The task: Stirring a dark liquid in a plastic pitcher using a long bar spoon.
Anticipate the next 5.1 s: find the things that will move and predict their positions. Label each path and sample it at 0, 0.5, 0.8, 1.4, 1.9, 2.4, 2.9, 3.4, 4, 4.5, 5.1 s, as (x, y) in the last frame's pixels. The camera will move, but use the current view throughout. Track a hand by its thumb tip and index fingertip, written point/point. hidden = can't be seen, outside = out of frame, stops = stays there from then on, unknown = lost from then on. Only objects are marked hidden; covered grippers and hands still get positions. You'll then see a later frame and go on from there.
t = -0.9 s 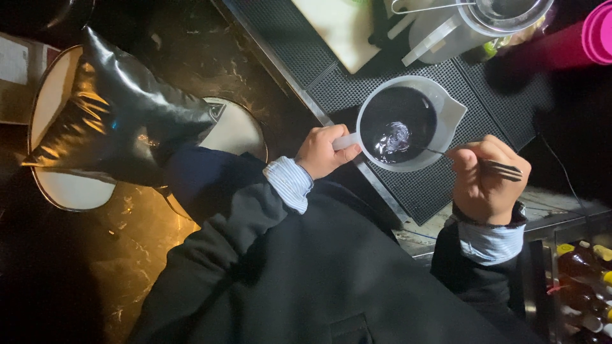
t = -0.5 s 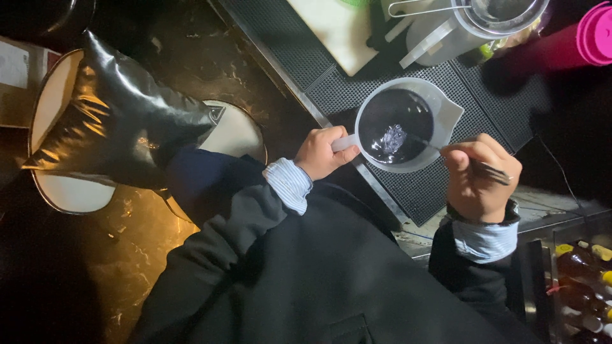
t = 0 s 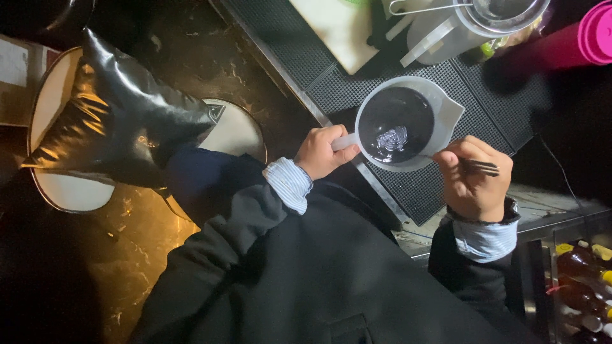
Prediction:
long metal bar spoon with fork end: (446, 161) (452, 156) (453, 158) (453, 158) (446, 146) (452, 147) (452, 154) (450, 151) (458, 160) (442, 157) (447, 163)
right hand: (443, 153)/(440, 161) (454, 146)/(446, 157) (456, 148)/(447, 155) (457, 147)/(447, 155) (438, 149)/(442, 144) (448, 147)/(444, 147) (444, 146)/(441, 149) (445, 150)/(443, 149) (444, 153)/(440, 152) (435, 152)/(432, 152) (443, 154)/(439, 154)

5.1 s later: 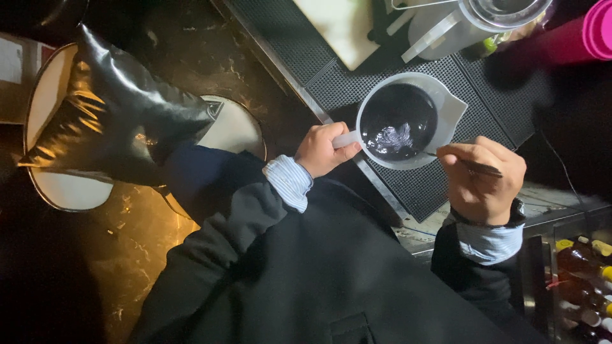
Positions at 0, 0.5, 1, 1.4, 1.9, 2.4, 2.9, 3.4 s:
long metal bar spoon with fork end: (449, 160) (456, 146) (458, 156) (454, 144) (453, 155) (458, 149) (455, 156) (459, 149)
right hand: (446, 151)/(441, 151) (452, 143)/(449, 141) (457, 149)/(450, 146) (451, 145)/(447, 142) (455, 152)/(448, 145) (460, 144)/(452, 143) (455, 147)/(449, 146) (458, 150)/(452, 144)

